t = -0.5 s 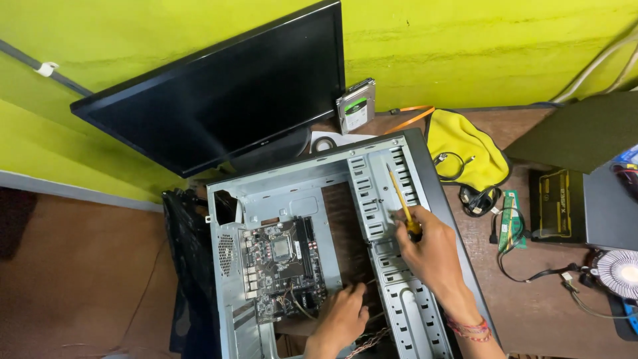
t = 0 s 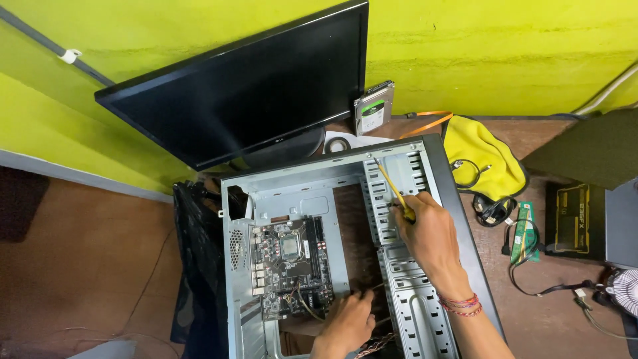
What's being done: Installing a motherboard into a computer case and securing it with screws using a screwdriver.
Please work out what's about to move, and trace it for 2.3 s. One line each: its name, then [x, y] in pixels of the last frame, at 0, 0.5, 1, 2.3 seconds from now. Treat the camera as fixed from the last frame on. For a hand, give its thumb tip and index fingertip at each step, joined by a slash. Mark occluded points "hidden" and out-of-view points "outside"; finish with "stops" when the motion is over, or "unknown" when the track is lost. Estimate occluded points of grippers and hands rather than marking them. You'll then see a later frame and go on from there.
yellow-handled screwdriver: [402, 202] [383, 218] [295, 250] [296, 278]
small metal screw: hidden [362, 226] [279, 257] [264, 281]
bundle of front-panel wires: [377, 342] [370, 335] [314, 351] outside
left hand: [365, 315]/[368, 301] [358, 314]/[361, 297] [301, 338]/[294, 321] [257, 284]/[263, 278]
right hand: [398, 213]/[401, 205] [365, 232]/[361, 222] [282, 263]/[281, 257] [284, 302]/[279, 277]

